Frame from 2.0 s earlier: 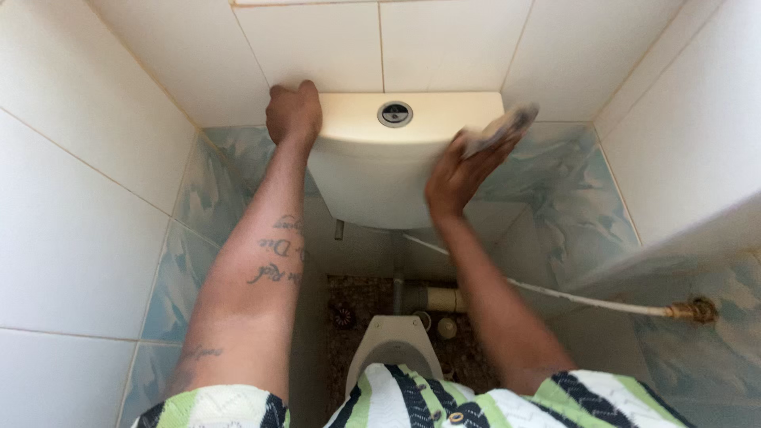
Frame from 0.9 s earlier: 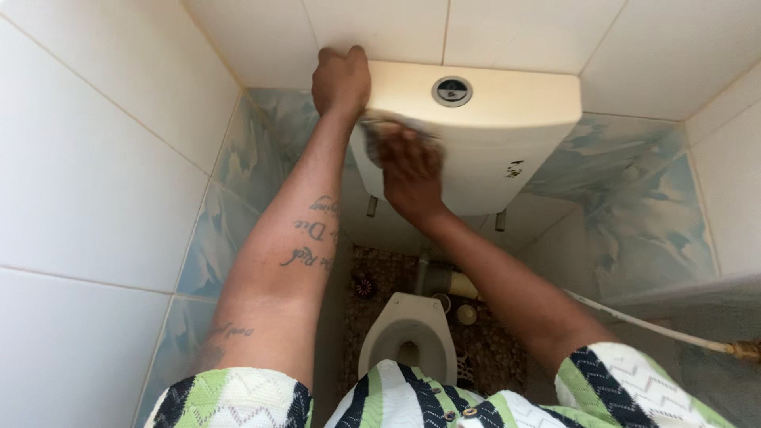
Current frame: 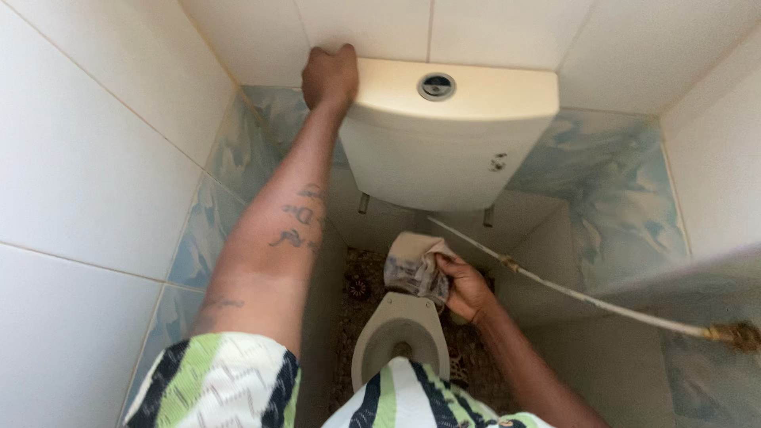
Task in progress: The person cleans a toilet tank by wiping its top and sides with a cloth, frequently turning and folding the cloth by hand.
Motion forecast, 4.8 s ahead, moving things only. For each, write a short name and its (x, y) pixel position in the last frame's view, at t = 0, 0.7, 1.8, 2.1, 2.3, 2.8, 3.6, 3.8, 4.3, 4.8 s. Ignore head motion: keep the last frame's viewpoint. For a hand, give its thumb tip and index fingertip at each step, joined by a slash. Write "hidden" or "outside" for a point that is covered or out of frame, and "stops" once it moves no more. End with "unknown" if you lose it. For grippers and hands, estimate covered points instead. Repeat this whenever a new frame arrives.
beige cloth with blue pattern: (417, 266) (446, 268) (425, 299) (416, 304) (410, 314) (420, 288) (418, 325) (417, 334) (401, 294) (419, 314)
left hand: (346, 50)/(332, 59) (414, 246)/(427, 260) (398, 282)/(394, 280) (387, 281)/(386, 287) (379, 272)/(377, 264) (363, 274)/(382, 260) (402, 313)/(415, 325) (385, 303)/(394, 308) (368, 325)/(369, 299) (394, 306)/(402, 285)
right hand: (437, 257)/(427, 252) (485, 241)/(450, 241) (448, 281)/(443, 266) (439, 288)/(437, 271) (437, 295)/(426, 274) (435, 297)/(425, 277) (438, 297)/(413, 300) (429, 315)/(420, 301) (427, 355)/(419, 307) (457, 284)/(443, 266)

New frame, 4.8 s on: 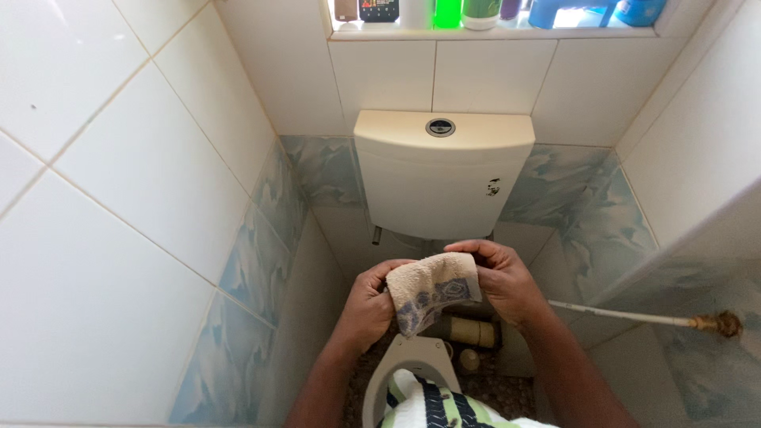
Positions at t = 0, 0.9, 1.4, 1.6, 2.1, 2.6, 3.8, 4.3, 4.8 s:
beige cloth with blue pattern: (433, 289) (453, 238) (438, 246) (450, 250) (432, 249) (419, 252) (376, 200) (380, 115) (415, 134)
left hand: (412, 280)/(417, 263) (412, 222)/(420, 216) (394, 221)/(407, 210) (397, 229)/(428, 231) (409, 241)/(421, 230) (412, 261)/(417, 242) (366, 190)/(376, 180) (407, 123)/(390, 110) (447, 144)/(431, 120)
right hand: (462, 263)/(449, 250) (496, 215)/(486, 194) (476, 223)/(457, 207) (476, 222)/(455, 207) (469, 230)/(446, 224) (462, 220)/(446, 207) (497, 150)/(507, 138) (476, 118)/(478, 117) (476, 118)/(478, 119)

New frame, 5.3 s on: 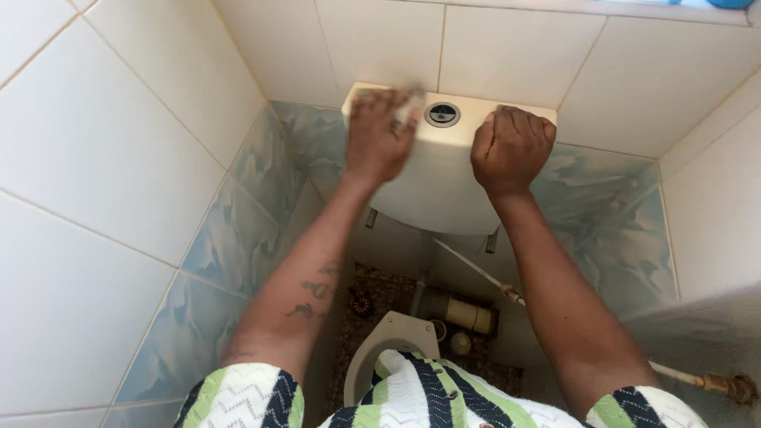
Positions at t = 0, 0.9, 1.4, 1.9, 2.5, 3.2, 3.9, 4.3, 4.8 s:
beige cloth with blue pattern: (390, 108) (368, 90) (390, 85) (366, 75) (360, 81) (378, 97) (382, 137) (364, 148) (362, 95)
left hand: (418, 115)/(412, 87) (399, 86)/(380, 75) (396, 92)/(391, 80) (378, 79)/(365, 74) (373, 87)/(365, 73) (403, 112)/(398, 86) (351, 128)/(368, 127) (310, 129)/(340, 119) (372, 92)/(362, 82)
right hand: (492, 118)/(495, 113) (494, 120)/(496, 116) (494, 119)/(499, 112) (495, 117)/(498, 112) (496, 120)/(500, 112) (498, 118)/(502, 112) (493, 122)/(496, 117) (498, 124)/(499, 121) (512, 135)/(526, 122)

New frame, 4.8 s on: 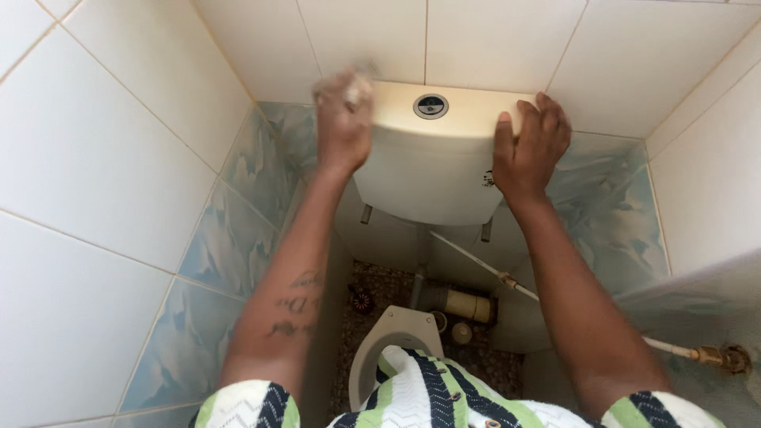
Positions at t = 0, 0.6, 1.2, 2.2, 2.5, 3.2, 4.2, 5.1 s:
beige cloth with blue pattern: (351, 90) (429, 128) (366, 129) (501, 116) (492, 119) (348, 98) (358, 87) (356, 171)
left hand: (361, 87)/(351, 77) (472, 148)/(456, 113) (344, 125)/(363, 108) (548, 133)/(526, 98) (529, 139)/(515, 104) (365, 101)/(352, 81) (379, 93)/(375, 80) (343, 154)/(369, 166)
right hand: (503, 124)/(517, 110) (474, 153)/(515, 100) (473, 155)/(530, 94) (476, 146)/(559, 95) (485, 141)/(565, 99) (476, 154)/(544, 99) (444, 165)/(486, 121) (442, 165)/(487, 119)

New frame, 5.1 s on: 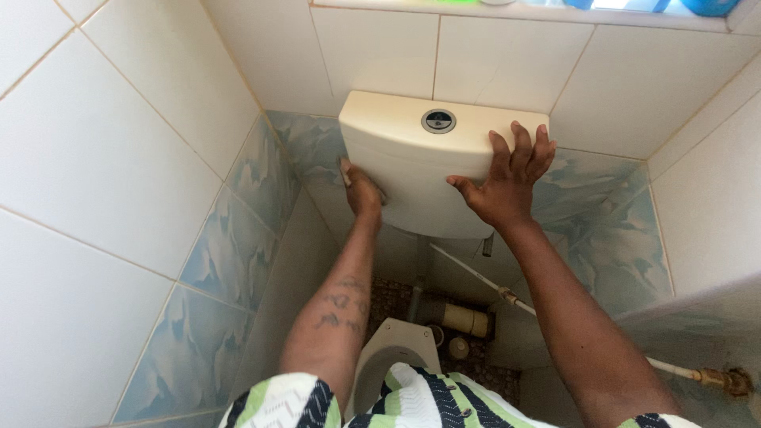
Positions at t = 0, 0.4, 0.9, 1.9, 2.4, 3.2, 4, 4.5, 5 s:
beige cloth with blue pattern: (361, 182) (393, 141) (373, 115) (467, 119) (406, 107) (464, 120) (535, 139) (490, 146) (419, 184)
left hand: (349, 164)/(374, 177) (431, 153)/(408, 120) (405, 123)/(388, 104) (504, 131)/(497, 106) (431, 107)/(427, 96) (488, 131)/(485, 110) (555, 158)/(564, 134) (489, 168)/(522, 143) (426, 187)/(427, 165)
right hand: (448, 179)/(493, 136) (451, 180)/(495, 138) (449, 183)/(494, 139) (461, 175)/(521, 131) (458, 181)/(516, 133) (464, 176)/(522, 130) (487, 187)/(512, 158) (475, 238)/(517, 214) (469, 292)/(476, 275)

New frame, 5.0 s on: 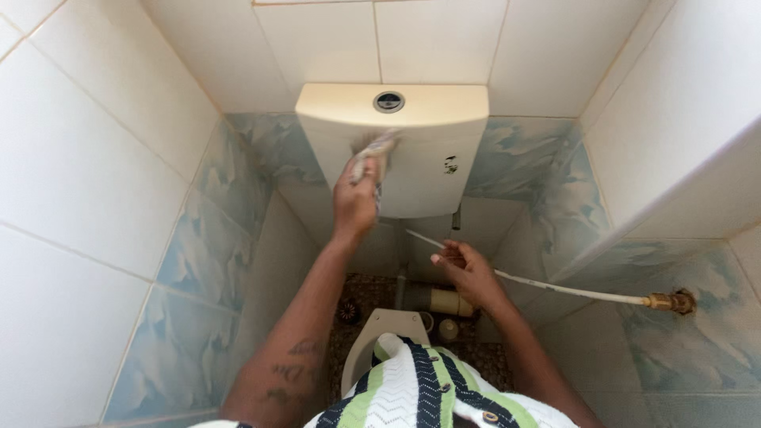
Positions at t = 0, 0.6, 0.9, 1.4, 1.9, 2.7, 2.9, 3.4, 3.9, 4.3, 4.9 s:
beige cloth with blue pattern: (373, 163) (354, 242) (353, 242) (341, 238) (368, 251) (367, 252) (348, 272) (368, 266) (348, 259) (336, 242) (330, 250)
left hand: (379, 165)/(378, 145) (313, 223)/(344, 213) (307, 228)/(336, 217) (302, 211)/(340, 205) (330, 236)/(355, 230) (359, 238)/(366, 228) (323, 227)/(339, 224) (329, 234)/(355, 228) (300, 223)/(314, 219) (272, 218)/(279, 210) (266, 218)/(272, 210)
right hand: (436, 259)/(443, 244) (383, 246)/(386, 228) (394, 237)/(392, 232) (347, 293)/(346, 250) (379, 216)/(373, 216) (376, 213)/(372, 197) (368, 253)/(358, 226) (361, 244)/(359, 221) (389, 231)/(390, 208) (407, 225)/(405, 218) (403, 249)/(397, 241)

